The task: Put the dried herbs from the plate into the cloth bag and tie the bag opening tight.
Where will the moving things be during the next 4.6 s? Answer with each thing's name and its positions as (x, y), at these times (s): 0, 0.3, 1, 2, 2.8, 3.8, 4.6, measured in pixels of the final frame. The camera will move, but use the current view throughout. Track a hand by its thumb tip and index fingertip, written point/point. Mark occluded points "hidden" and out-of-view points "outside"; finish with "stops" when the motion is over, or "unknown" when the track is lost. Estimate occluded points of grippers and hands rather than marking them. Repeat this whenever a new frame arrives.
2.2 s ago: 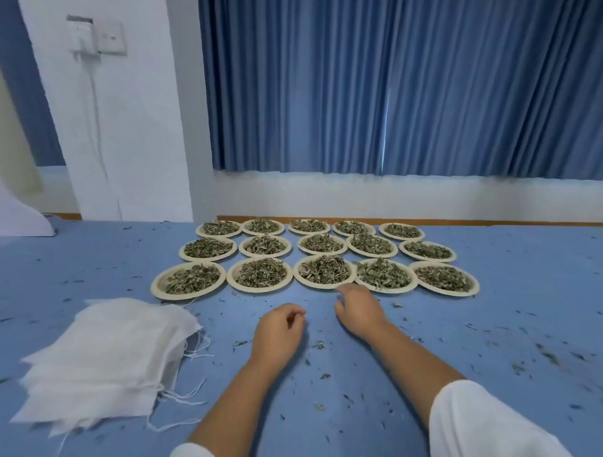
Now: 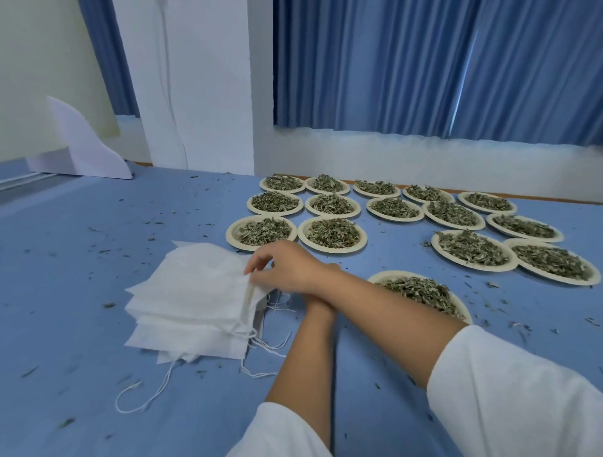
white drawstring cloth bag: (209, 280) (283, 235) (370, 244) (361, 256) (373, 263) (347, 275) (356, 265)
right hand: (252, 274)/(247, 272) (331, 223)/(326, 221) (410, 245)/(412, 244) (413, 299)/(406, 277) (418, 266)/(422, 252) (415, 271)/(407, 261) (406, 273)/(420, 264)

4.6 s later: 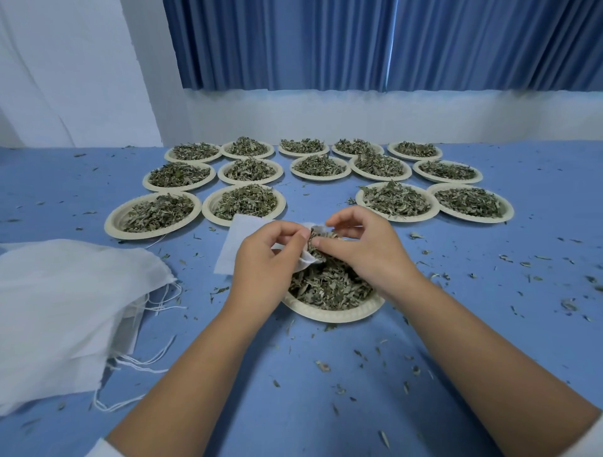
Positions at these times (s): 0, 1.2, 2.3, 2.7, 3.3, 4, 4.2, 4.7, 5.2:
white drawstring cloth bag: (248, 240) (245, 248) (286, 242) (295, 255) (241, 256) (245, 249) (245, 253) (294, 248) (296, 243)
left hand: (303, 229)/(310, 233) (299, 230)/(305, 234) (273, 226)/(280, 230) (295, 231)/(302, 236) (298, 231)/(305, 234) (312, 235)/(317, 241) (307, 232)/(312, 237) (292, 227)/(298, 234) (287, 225)/(293, 231)
right hand: (310, 239)/(326, 226) (307, 246)/(304, 246) (320, 245)/(316, 234) (309, 240)/(312, 224) (312, 237)/(301, 231) (314, 246)/(323, 239) (311, 245)/(320, 238) (325, 268)/(332, 243) (334, 260)/(326, 252)

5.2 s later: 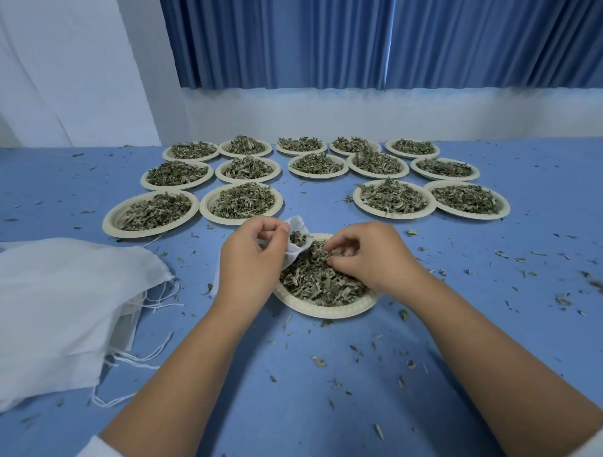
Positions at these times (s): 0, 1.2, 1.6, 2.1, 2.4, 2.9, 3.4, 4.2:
white drawstring cloth bag: (292, 240) (295, 255) (231, 259) stops
left hand: (283, 222)/(289, 227) (295, 228)/(300, 229) (296, 229)/(303, 232) (299, 230)/(305, 233) (295, 229)/(302, 233) (290, 224)/(295, 229) (299, 235)/(302, 240) (302, 232)/(305, 237)
right hand: (330, 256)/(323, 249) (311, 257)/(305, 250) (309, 254)/(298, 247) (305, 250)/(310, 244) (306, 254)/(304, 251) (316, 231)/(317, 223) (310, 247)/(314, 239) (312, 244)/(313, 243)

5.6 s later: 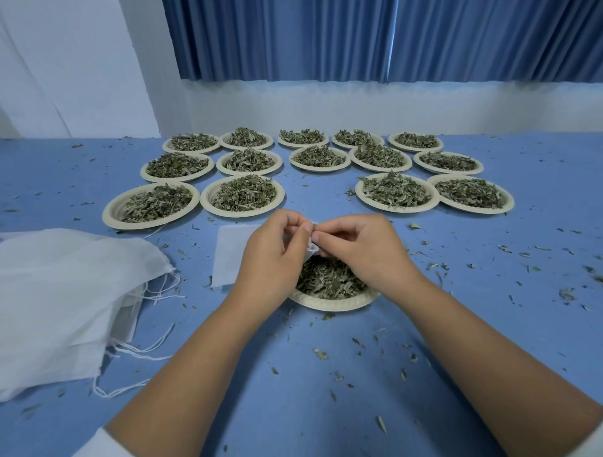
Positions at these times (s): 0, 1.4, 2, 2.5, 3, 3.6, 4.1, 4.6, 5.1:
white drawstring cloth bag: (234, 251) (292, 231) (294, 232) (294, 232) (295, 242) (233, 249) (240, 249) stops
left hand: (307, 221)/(312, 227) (278, 210)/(283, 217) (281, 211)/(285, 219) (281, 211)/(285, 217) (287, 211)/(293, 215) (298, 217)/(303, 222) (309, 225)/(314, 229) (311, 225)/(315, 230) (304, 221)/(308, 227)
right hand: (310, 236)/(306, 233) (306, 264)/(306, 241) (313, 261)/(306, 245) (331, 217)/(332, 201) (312, 228)/(316, 213) (319, 250)/(308, 245) (314, 242)/(313, 225) (313, 238)/(315, 236) (321, 223)/(319, 217)

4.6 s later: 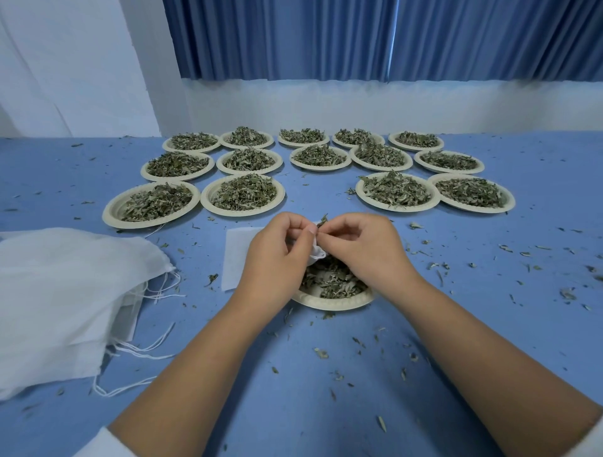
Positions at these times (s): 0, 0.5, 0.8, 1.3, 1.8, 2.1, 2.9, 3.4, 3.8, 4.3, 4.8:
white drawstring cloth bag: (239, 252) (238, 252) (235, 251) (308, 233) (301, 231) (301, 229) (299, 229) (298, 229) (236, 245) (244, 246) (246, 246)
left hand: (311, 224)/(315, 229) (305, 220)/(309, 226) (303, 219)/(308, 224) (302, 215)/(307, 222) (287, 212)/(291, 219) (287, 212)/(293, 219) (285, 208)/(288, 215) (284, 208)/(289, 214) (303, 219)/(307, 223) (315, 232)/(319, 235) (318, 234)/(321, 239)
right hand: (314, 237)/(315, 235) (322, 222)/(319, 216) (314, 235)/(306, 241) (349, 212)/(324, 212) (321, 279)/(317, 255) (323, 275)/(318, 251) (320, 268)/(311, 259) (331, 217)/(331, 204) (316, 243)/(311, 232) (322, 242)/(315, 237) (322, 234)/(326, 224)

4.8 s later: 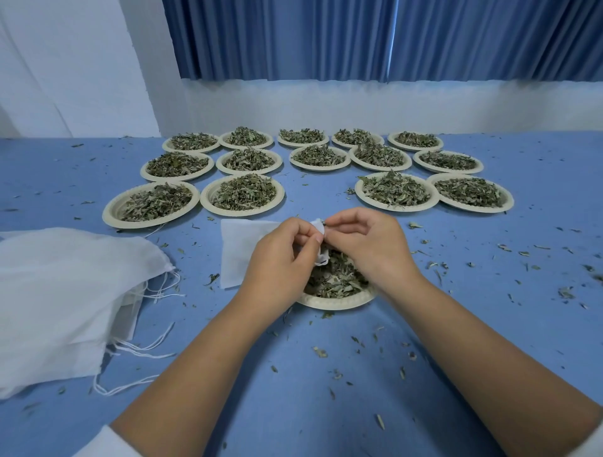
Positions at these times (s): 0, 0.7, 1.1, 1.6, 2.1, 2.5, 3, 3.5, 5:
white drawstring cloth bag: (245, 246) (249, 244) (253, 243) (239, 246) (229, 249) (228, 249) (229, 249) (244, 250) (298, 232)
left hand: (317, 233)/(320, 239) (320, 229)/(325, 235) (328, 236)/(330, 240) (300, 218)/(303, 224) (289, 212)/(292, 218) (289, 212)/(292, 217) (294, 214)/(297, 220) (319, 231)/(324, 237) (291, 214)/(296, 219)
right hand: (321, 234)/(325, 224) (316, 233)/(313, 224) (319, 236)/(323, 235) (321, 225)/(320, 221) (320, 293)/(324, 266) (318, 277)/(318, 259) (331, 221)/(332, 211) (319, 236)/(328, 232) (293, 228)/(292, 235)

